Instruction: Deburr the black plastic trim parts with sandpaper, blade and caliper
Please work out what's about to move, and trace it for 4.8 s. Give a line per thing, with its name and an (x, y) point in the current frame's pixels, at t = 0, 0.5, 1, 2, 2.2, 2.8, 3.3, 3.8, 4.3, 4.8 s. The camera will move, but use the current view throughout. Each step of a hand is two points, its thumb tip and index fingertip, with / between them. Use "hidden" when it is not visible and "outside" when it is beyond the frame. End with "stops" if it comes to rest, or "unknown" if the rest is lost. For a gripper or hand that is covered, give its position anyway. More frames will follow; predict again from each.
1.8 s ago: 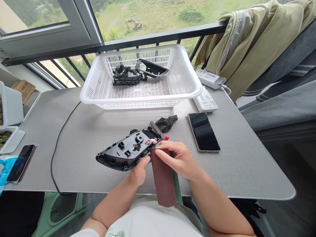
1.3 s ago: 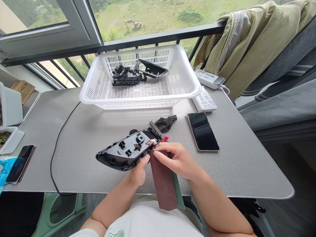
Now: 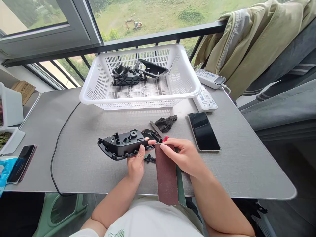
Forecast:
black plastic trim part: (127, 145) (129, 141) (130, 139) (127, 140) (131, 140) (132, 138) (133, 140) (133, 140) (137, 137) (137, 139)
folded maroon and green sandpaper: (168, 174) (170, 178) (171, 182) (171, 175) (171, 180) (177, 188) (182, 188) (179, 184) (172, 191) (178, 201)
left hand: (143, 145)/(146, 138) (150, 145)/(146, 138) (149, 150)/(149, 140) (151, 147)/(143, 141) (154, 149)/(148, 149) (151, 145)/(150, 154) (154, 151)/(149, 153) (154, 153)/(147, 152) (147, 156)/(141, 142) (147, 161)/(141, 144)
right hand: (160, 145)/(158, 154) (159, 146)/(160, 155) (157, 150)/(158, 157) (163, 144)/(162, 152) (159, 149)/(159, 157) (158, 153)/(164, 163) (161, 151)/(168, 161) (163, 152)/(173, 162) (156, 156)/(163, 164) (163, 164)/(167, 172)

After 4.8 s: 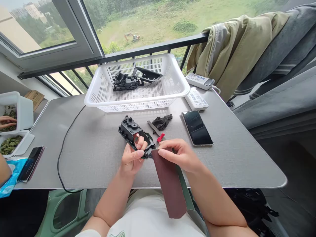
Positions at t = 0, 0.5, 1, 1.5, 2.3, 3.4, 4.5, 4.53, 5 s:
black plastic trim part: (135, 134) (132, 153) (132, 158) (134, 147) (132, 138) (142, 139) (151, 133) stops
folded maroon and green sandpaper: (170, 183) (174, 220) (178, 228) (172, 215) (164, 191) (180, 188) (172, 185) (172, 185) (168, 185)
left hand: (144, 151)/(139, 138) (151, 188)/(143, 164) (156, 203)/(147, 175) (153, 183)/(147, 161) (148, 167)/(142, 150) (150, 163)/(149, 147) (150, 162)/(150, 156) (150, 162)/(150, 156) (151, 162)/(149, 154)
right hand: (157, 152)/(162, 161) (164, 181)/(167, 192) (168, 188)/(171, 200) (165, 178)/(165, 188) (159, 161)/(159, 170) (170, 145)/(175, 156) (173, 147)/(172, 157) (173, 147)/(172, 157) (170, 149)/(169, 159)

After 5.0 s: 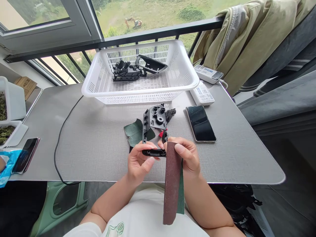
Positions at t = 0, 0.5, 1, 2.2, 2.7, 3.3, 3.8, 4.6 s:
black plastic trim part: (155, 127) (147, 126) (140, 126) (157, 130) (158, 144) (145, 142) (144, 147) (145, 148)
folded maroon and green sandpaper: (173, 182) (166, 174) (163, 177) (174, 170) (179, 174) (159, 153) (161, 158) (164, 157)
left hand: (155, 158)/(153, 149) (142, 146)/(142, 146) (146, 152)/(147, 147) (154, 154)/(141, 151) (141, 142)/(143, 130) (139, 123)/(140, 132) (145, 127)/(146, 134) (150, 129)/(146, 132)
right hand: (176, 145)/(174, 155) (165, 146)/(166, 152) (160, 152)/(161, 162) (175, 136)/(172, 144) (171, 136)/(175, 145) (157, 128)/(160, 137) (155, 134)/(158, 144) (160, 134)/(163, 144)

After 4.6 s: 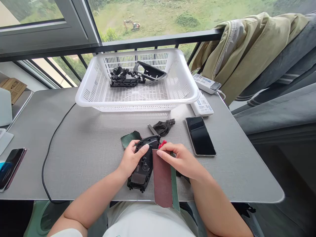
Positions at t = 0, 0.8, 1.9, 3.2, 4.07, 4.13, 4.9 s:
black plastic trim part: (143, 164) (128, 153) (127, 153) (137, 151) (136, 148) (136, 149) (145, 165)
folded maroon and green sandpaper: (164, 178) (158, 137) (135, 125) stops
crumpled black cloth: (164, 126) (164, 126) (168, 121) (150, 134) (135, 167) (135, 160) (149, 135)
left hand: (149, 144)/(144, 144) (117, 135)/(131, 136) (125, 134)/(140, 130) (134, 142)/(141, 137) (132, 142)/(137, 138) (133, 144)/(140, 139) (134, 148)/(151, 138)
right hand: (159, 150)/(163, 161) (169, 125)/(167, 130) (169, 120)/(166, 118) (150, 145)/(139, 142) (142, 172)/(132, 174) (146, 162)/(135, 161) (157, 142)/(148, 134)

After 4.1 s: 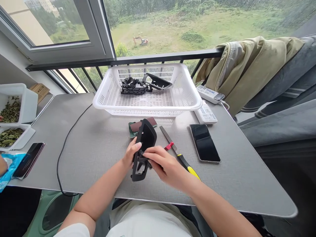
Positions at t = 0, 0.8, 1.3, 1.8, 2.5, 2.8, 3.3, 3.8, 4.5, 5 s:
black plastic trim part: (144, 148) (151, 164) hidden hidden (142, 153) (142, 151) (132, 146) (134, 149) (152, 151) (154, 157)
crumpled black cloth: (144, 156) (157, 133) (130, 174) (139, 162) (147, 159) (143, 169) (134, 186) (146, 179) (167, 171) (169, 152)
left hand: (142, 143)/(147, 140) (142, 147)/(158, 140) unknown
right hand: (152, 160)/(142, 158) (164, 141)/(155, 133) (142, 177)/(130, 176) (145, 171)/(135, 170) (153, 159)/(142, 160) (150, 168)/(142, 173) (148, 188)/(139, 199) (153, 174)/(141, 179) (164, 164)/(157, 159) (175, 154)/(165, 151)

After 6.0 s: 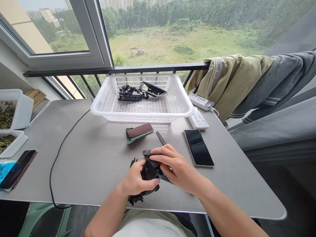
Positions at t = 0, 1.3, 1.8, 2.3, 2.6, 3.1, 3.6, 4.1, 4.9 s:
black plastic trim part: (147, 174) (147, 171) (145, 176) (149, 168) (145, 173) (145, 165) (147, 161) (140, 155) (145, 169)
crumpled black cloth: (152, 159) (160, 142) (146, 160) (168, 160) (149, 163) (148, 163) (151, 164) (148, 164) (158, 157)
left hand: (159, 180)/(157, 166) (150, 165)/(149, 156) (157, 175)/(156, 162) (159, 177)/(155, 150) (156, 177)/(155, 158) (154, 172)/(145, 144) (152, 171)/(142, 142) (149, 166)/(135, 140) (138, 151)/(141, 142)
right hand: (164, 157)/(151, 161) (167, 150)/(157, 152) (153, 159)/(146, 165) (165, 159)/(163, 166) (153, 154)/(147, 155) (153, 165)/(144, 164) (160, 164)/(149, 163) (155, 164)/(146, 164) (162, 159)/(153, 157)

